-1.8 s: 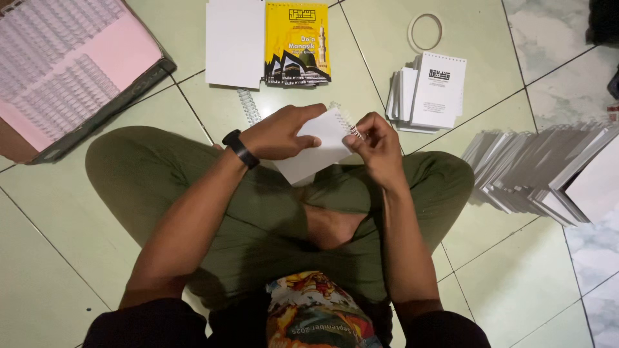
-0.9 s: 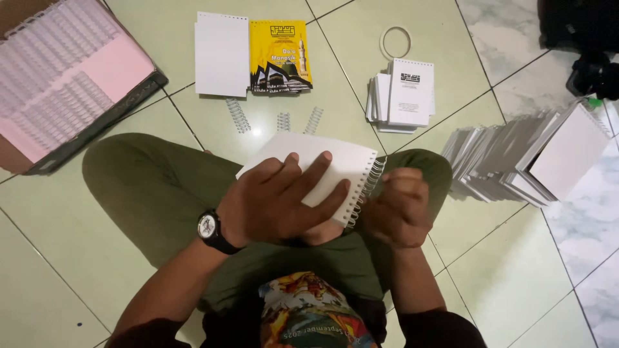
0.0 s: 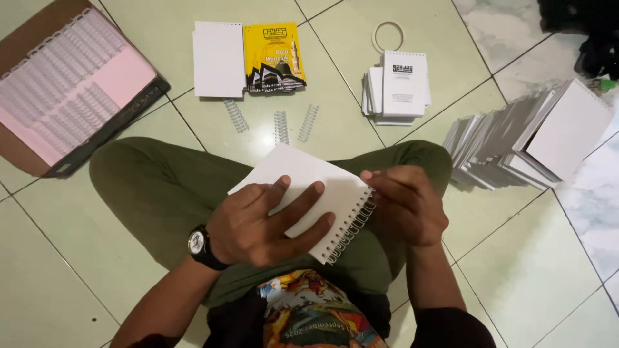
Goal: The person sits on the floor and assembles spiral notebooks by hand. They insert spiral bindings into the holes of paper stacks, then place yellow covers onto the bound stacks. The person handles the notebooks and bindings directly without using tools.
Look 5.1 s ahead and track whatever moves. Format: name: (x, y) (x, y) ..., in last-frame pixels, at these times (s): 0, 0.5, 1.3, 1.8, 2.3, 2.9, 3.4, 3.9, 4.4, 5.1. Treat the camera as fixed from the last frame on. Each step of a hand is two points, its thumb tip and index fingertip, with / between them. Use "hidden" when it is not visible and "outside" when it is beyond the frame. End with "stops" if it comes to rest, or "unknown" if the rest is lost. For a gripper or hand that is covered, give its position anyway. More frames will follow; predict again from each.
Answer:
white spiral notebook: (305, 198) (310, 194) (329, 212) (320, 213) (320, 212) (321, 208) (320, 204) (330, 194) (618, 148) (568, 131)
left hand: (315, 213)/(336, 221) (314, 207)/(336, 212) (327, 231)/(331, 201) (304, 212)/(316, 192) (304, 212)/(316, 189) (309, 207)/(318, 186) (305, 204)/(313, 184) (322, 196)/(319, 174) (357, 196)/(368, 182) (387, 115)/(379, 91)
right hand: (369, 197)/(365, 206) (374, 201)/(370, 205) (344, 208)/(342, 203) (338, 210)/(335, 198) (337, 209)/(345, 196) (328, 197)/(336, 188) (330, 191)/(333, 182) (355, 190)/(358, 174) outside (425, 87)/(449, 78)

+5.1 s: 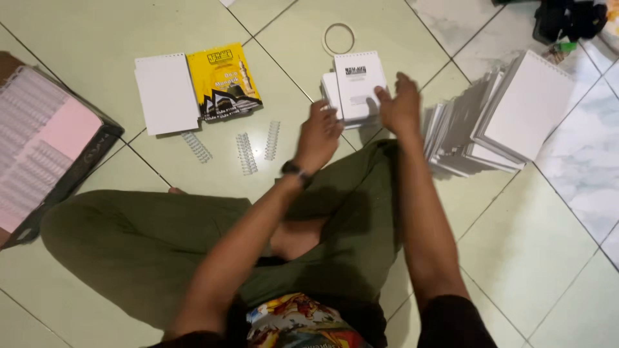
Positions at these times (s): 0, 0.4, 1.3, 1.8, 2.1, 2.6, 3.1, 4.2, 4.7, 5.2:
stack of punched white pages with black logo: (361, 85) (362, 84) (287, 95) (294, 98) (294, 99) (293, 101) (289, 96) (142, 89) (114, 98) (133, 106)
left hand: (341, 126)/(328, 102) (354, 106)/(333, 83) (271, 101)/(260, 79) (275, 105)/(267, 86) (274, 105)/(264, 84) (275, 107)/(267, 90) (273, 101)/(268, 89) (130, 96)/(98, 75) (104, 104)/(82, 95) (122, 112)/(104, 106)
right hand: (375, 90)/(398, 77) (366, 96)/(381, 87) (297, 105)/(298, 90) (300, 113)/(304, 94) (298, 110)/(300, 98) (297, 109)/(295, 103) (292, 115)/(299, 93) (207, 98)/(227, 58) (232, 124)/(214, 109) (228, 122)/(225, 113)

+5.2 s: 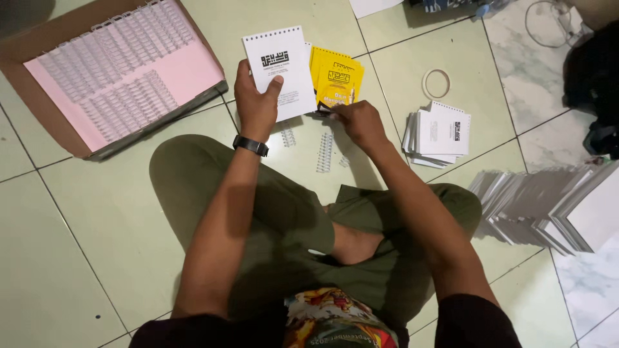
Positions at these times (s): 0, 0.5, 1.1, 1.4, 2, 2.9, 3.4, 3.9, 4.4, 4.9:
stack of punched white pages with black logo: (280, 74) (300, 90) (289, 87) (241, 61) (233, 57) (289, 89) (362, 116) (408, 116) (401, 118) (397, 120)
yellow printed cover: (336, 84) (329, 62) (291, 77) (240, 54) (233, 52) (280, 89) (351, 82) hidden hidden hidden
blank white punched cover sheet: (283, 67) (283, 67) (283, 67) (283, 67) (290, 65) (292, 81) (362, 118) (404, 121) (397, 122) (394, 124)
left hand: (277, 78)/(266, 66) (297, 92)/(286, 72) (276, 69)/(277, 72) (230, 46)/(215, 36) (220, 49)/(206, 41) (284, 77)/(275, 67) (356, 109)/(330, 85) (402, 112)/(397, 90) (386, 118)/(388, 99) (387, 122)/(381, 105)
right hand: (334, 118)/(332, 108) (345, 99)/(342, 87) (299, 118)/(293, 99) (294, 111)/(294, 81) (293, 94)/(290, 93) (311, 116)/(296, 101) (372, 139)/(402, 109) (407, 130)/(413, 124) (398, 131)/(405, 124) (396, 132)/(402, 126)

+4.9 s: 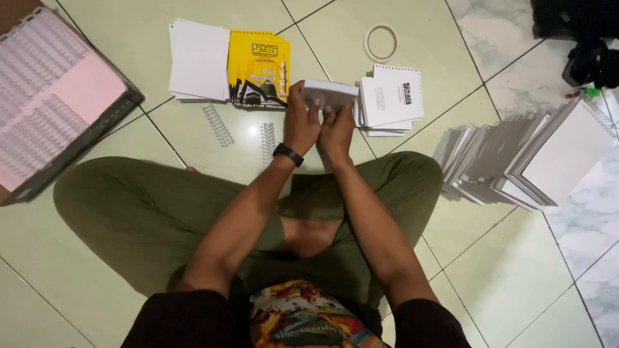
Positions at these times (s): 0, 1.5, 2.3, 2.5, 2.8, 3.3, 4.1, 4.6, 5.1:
stack of punched white pages with black logo: (328, 97) (288, 116) (224, 67) (219, 63) (223, 65) (222, 66) (216, 62) (222, 65) (277, 107)
blank white punched cover sheet: (328, 101) (296, 194) (180, 56) (169, 47) (177, 48) (167, 54) (152, 54) (152, 59) (221, 82)
white wire spiral binding: hidden hidden (302, 127) (294, 131) (297, 136) (306, 139) (296, 139) (310, 132) (323, 111)
left hand: (316, 101)/(305, 83) (286, 111)/(258, 79) (219, 67)/(206, 52) (212, 64)/(199, 55) (218, 66)/(204, 57) (216, 66)/(202, 56) (211, 65)/(194, 53) (215, 65)/(199, 55) (272, 107)/(257, 80)
right hand: (332, 109)/(338, 101) (304, 150)/(313, 118) (300, 130)/(309, 122) (298, 140)/(318, 115) (290, 146)/(310, 139) (304, 140)/(307, 131) (297, 144)/(300, 136) (311, 131)/(311, 126) (327, 109)/(319, 100)

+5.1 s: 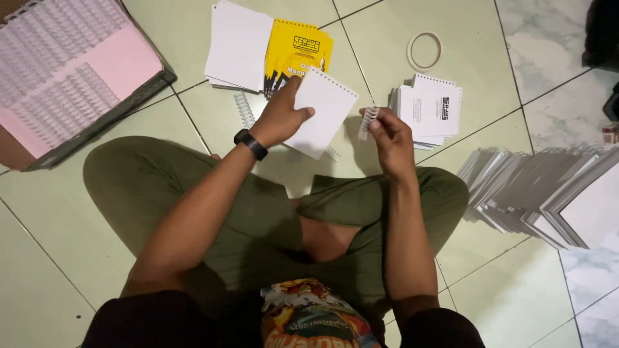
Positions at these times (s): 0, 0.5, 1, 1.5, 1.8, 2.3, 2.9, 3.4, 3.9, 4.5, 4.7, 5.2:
stack of punched white pages with black logo: (319, 111) (325, 134) (323, 144) (324, 150) (321, 157) (319, 157) (314, 157) (316, 154) (310, 154) (308, 147) (309, 145) (305, 140)
blank white punched cover sheet: (319, 111) (325, 134) (323, 144) (324, 150) (321, 157) (319, 157) (314, 157) (316, 154) (310, 154) (308, 147) (309, 145) (305, 140)
white wire spiral binding: (368, 123) (376, 118) (357, 122) (356, 125) (356, 145) (353, 146) (347, 139) (349, 133) (346, 131) (342, 124) (343, 121) (338, 119)
left hand: (316, 111)/(303, 80) (325, 130)/(328, 104) (326, 138)/(336, 109) (322, 144)/(337, 116) (320, 151)/(339, 124) (320, 151)/(342, 124) (315, 151)/(333, 123) (317, 149)/(335, 120) (318, 149)/(333, 118) (309, 142)/(328, 114) (311, 140)/(326, 109) (307, 135)/(324, 104)
right hand: (371, 121)/(365, 110) (370, 115)/(371, 100) (350, 118)/(352, 110) (345, 130)/(353, 120) (341, 130)/(343, 124) (342, 129)/(346, 126) (342, 121)/(339, 123) (345, 126)/(344, 128) (340, 125)/(344, 127) (345, 127)/(343, 129) (343, 124)/(348, 127) (340, 127)/(340, 131)

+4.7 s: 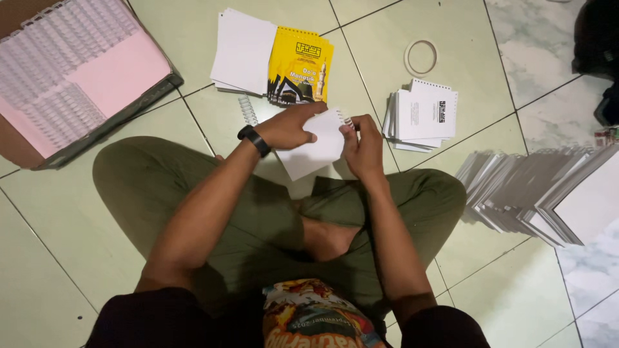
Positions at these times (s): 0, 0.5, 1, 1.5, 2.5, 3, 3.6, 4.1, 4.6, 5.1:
left hand: (313, 138)/(328, 109) (310, 134)/(326, 105) (307, 135)/(322, 106) (313, 131)/(323, 100) (310, 132)/(326, 103) (308, 140)/(324, 111) (313, 142)/(333, 112) (319, 147)/(339, 118) (319, 145)/(340, 116) (315, 147)/(336, 119)
right hand: (344, 124)/(349, 127) (341, 126)/(341, 131) (344, 130)/(346, 133) (342, 129)/(353, 131) (343, 137)/(351, 135) (341, 138)/(347, 136) (339, 137)/(347, 135) (346, 136)/(347, 130) (343, 136)/(351, 129) (341, 134)/(341, 127)

